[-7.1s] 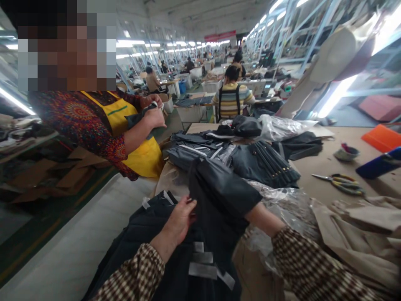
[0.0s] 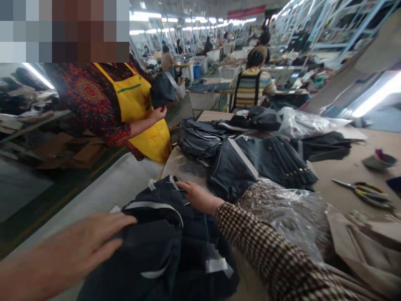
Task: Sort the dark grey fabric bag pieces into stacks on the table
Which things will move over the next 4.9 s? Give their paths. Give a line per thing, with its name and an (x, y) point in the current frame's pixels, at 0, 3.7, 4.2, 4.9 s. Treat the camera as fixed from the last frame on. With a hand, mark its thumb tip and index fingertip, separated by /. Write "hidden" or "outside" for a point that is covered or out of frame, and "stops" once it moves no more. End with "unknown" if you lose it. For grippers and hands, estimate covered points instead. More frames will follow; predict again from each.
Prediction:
dark grey fabric bag piece: hidden (220, 164) (233, 181) (215, 171)
right hand: (187, 195)/(174, 186) (223, 148)/(225, 149) (239, 153)/(238, 156) (225, 172)/(217, 172)

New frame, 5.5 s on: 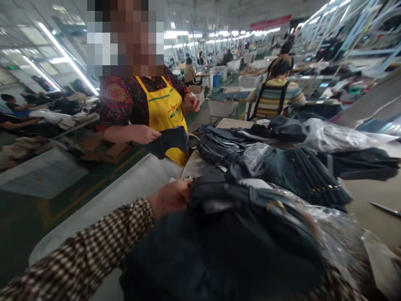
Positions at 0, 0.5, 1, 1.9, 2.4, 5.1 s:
dark grey fabric bag piece: (229, 238) (175, 268) (134, 256) (174, 238) (174, 238) hidden
dark grey fabric bag piece: hidden hidden hidden (217, 152) (234, 185) (174, 209)
left hand: (197, 205)/(208, 199) (151, 190)/(143, 200) unknown
right hand: (244, 209)/(233, 210) (217, 219)/(197, 232) (180, 222)/(174, 224) (227, 165)/(228, 167) (248, 164)/(243, 159) (228, 157)/(227, 159)

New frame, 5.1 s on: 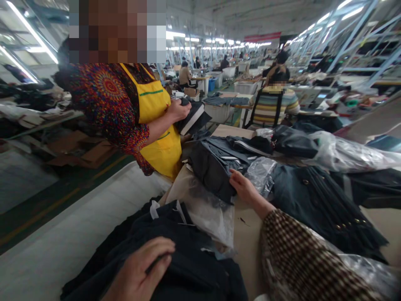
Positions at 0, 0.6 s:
dark grey fabric bag piece: (212, 171) outside
right hand: (229, 179)/(229, 182) (282, 296)/(268, 273)

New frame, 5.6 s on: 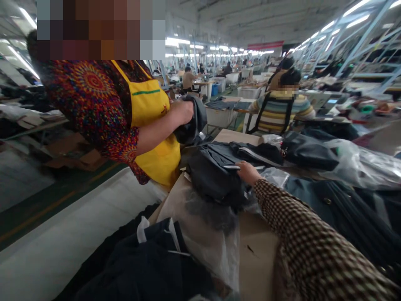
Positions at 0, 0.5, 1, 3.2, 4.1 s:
dark grey fabric bag piece: (221, 166) (217, 177) (182, 288) hidden (131, 297)
right hand: (239, 170)/(235, 167) (236, 198)/(231, 197) outside unknown

